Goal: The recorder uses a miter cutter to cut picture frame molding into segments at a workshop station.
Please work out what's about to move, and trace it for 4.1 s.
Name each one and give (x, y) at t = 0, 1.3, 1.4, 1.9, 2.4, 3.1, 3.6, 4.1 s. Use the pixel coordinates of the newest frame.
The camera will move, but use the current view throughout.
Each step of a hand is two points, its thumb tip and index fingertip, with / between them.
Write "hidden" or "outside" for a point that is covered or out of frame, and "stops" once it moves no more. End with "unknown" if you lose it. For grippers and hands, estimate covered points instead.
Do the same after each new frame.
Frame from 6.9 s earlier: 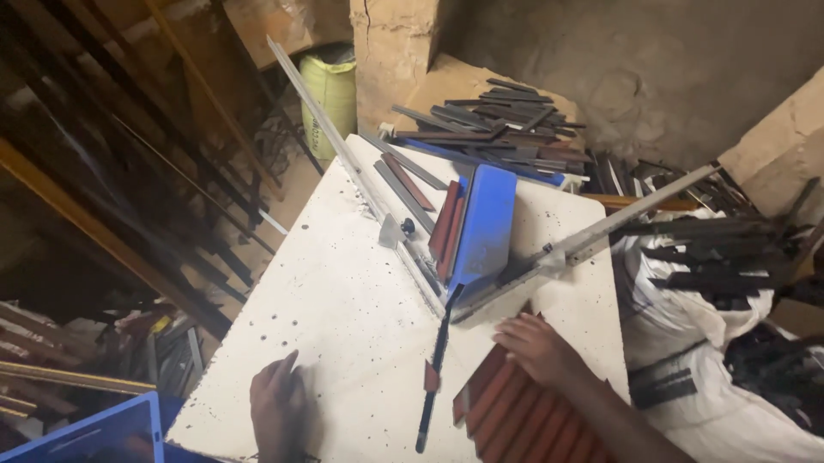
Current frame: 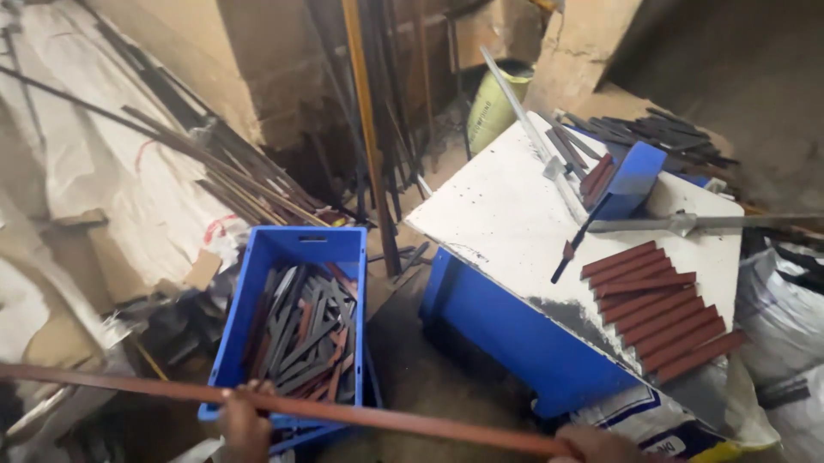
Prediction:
long red-brown molding strip: (303, 408) (490, 246) (505, 232) (506, 232) (481, 232) (449, 232) (485, 240) (506, 242)
short red-brown molding segment: hidden hidden hidden hidden hidden (630, 194) (642, 212) (642, 212)
right hand: outside/(571, 445) (610, 237)/(625, 235) (614, 237)/(625, 237) (614, 233)/(635, 231) (619, 234)/(630, 239) (629, 235)/(621, 222) (620, 254)/(621, 236) (611, 248)/(626, 237)

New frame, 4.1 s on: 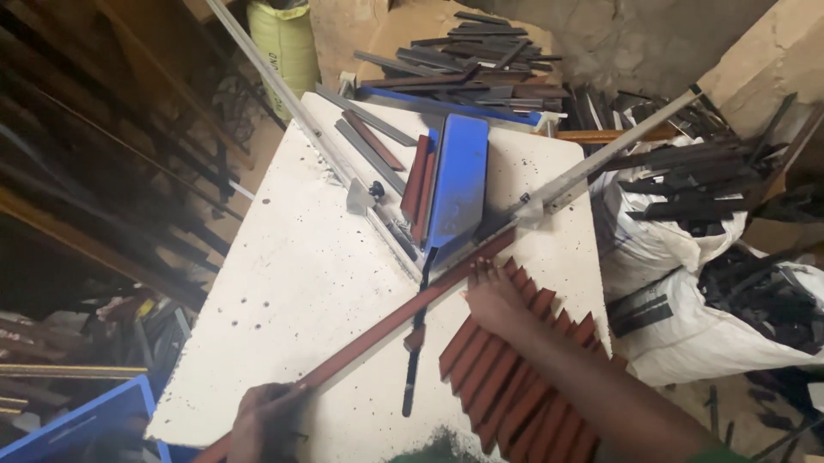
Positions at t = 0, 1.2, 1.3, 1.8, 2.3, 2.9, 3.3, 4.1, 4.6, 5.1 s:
long red-brown molding strip: (328, 368) (242, 431) (237, 436) (307, 410) (332, 373) (278, 398) (221, 446) (305, 409) (342, 366) (297, 391)
short red-brown molding segment: hidden (463, 291) (457, 305) (470, 340) (470, 340) (470, 340) (470, 340) hidden hidden hidden
short red-brown molding segment: hidden hidden hidden hidden hidden hidden (460, 300) (476, 357) stops
left hand: (300, 391)/(303, 385) (289, 403)/(310, 378) (297, 405)/(309, 381) (389, 364)/(398, 352) (310, 401)/(327, 375) (328, 380)/(332, 368) (320, 384)/(330, 369) (399, 364)/(412, 350) (311, 407)/(323, 380) (298, 389)/(320, 374)
right hand: (463, 294)/(476, 267) (468, 258)/(478, 256) (473, 286)/(457, 282) (461, 340)/(454, 312) (476, 290)/(486, 267) (467, 276)/(492, 270) (479, 273)/(484, 272) (438, 354)/(449, 318) (482, 289)/(491, 262) (470, 284)/(491, 279)

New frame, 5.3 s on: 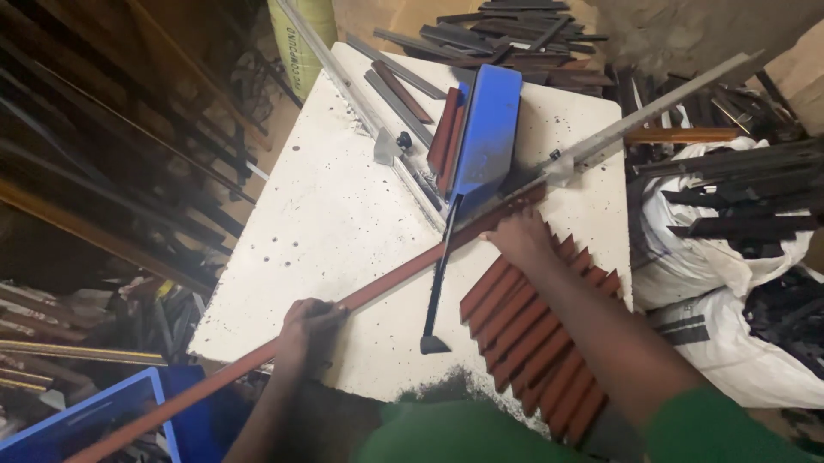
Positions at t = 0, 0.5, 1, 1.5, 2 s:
long red-brown molding strip: (309, 328) (266, 362) (352, 326) (363, 312) (363, 309)
short red-brown molding segment: hidden (492, 270) (503, 250) stops
left hand: (331, 318)/(341, 309) (337, 333)/(342, 323) (422, 302)/(434, 287) (309, 354)/(315, 336) (350, 327)/(356, 316)
right hand: (484, 239)/(509, 227) (522, 259)/(500, 252) (461, 294)/(473, 265) (482, 267)/(491, 242) (506, 252)/(523, 225)

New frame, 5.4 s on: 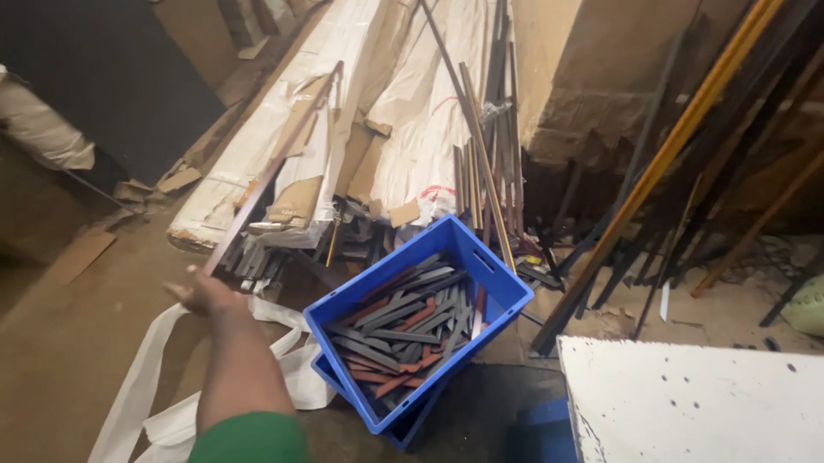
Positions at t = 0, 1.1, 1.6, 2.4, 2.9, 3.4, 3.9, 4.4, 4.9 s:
left hand: (198, 269)/(180, 280) (584, 394)/(610, 388) outside outside outside outside outside outside outside
right hand: outside/(602, 437) outside outside outside outside outside outside outside outside

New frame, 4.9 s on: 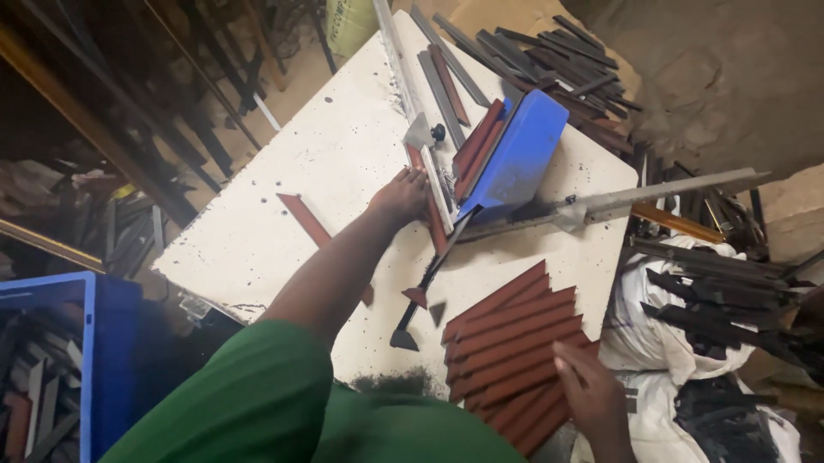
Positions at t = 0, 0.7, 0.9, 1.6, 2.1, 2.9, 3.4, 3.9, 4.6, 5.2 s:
short red-brown molding segment: hidden hidden hidden hidden hidden (501, 327) (428, 259) (433, 241) (431, 221) (323, 323)
short red-brown molding segment: hidden (484, 280) (400, 252) (431, 220) (436, 214) (305, 341) (307, 321) stops
short red-brown molding segment: (429, 206) (294, 264) (288, 310) stops
left hand: (427, 225)/(426, 179) (333, 307)/(328, 280) (400, 294)/(393, 255) (421, 240)/(421, 185) (428, 222)/(426, 167) (328, 322)/(333, 290) (426, 270)/(420, 240) (424, 252)/(425, 208) (434, 242)/(426, 192) (334, 337)/(343, 317)
right hand: (560, 361)/(560, 345) (524, 318)/(526, 296) (446, 310)/(456, 289) (562, 381)/(571, 360) (565, 368)/(571, 348) (546, 320)/(537, 301) (473, 336)/(483, 309) (550, 400)/(562, 374) (564, 360)/(562, 329) (572, 360)/(556, 338)

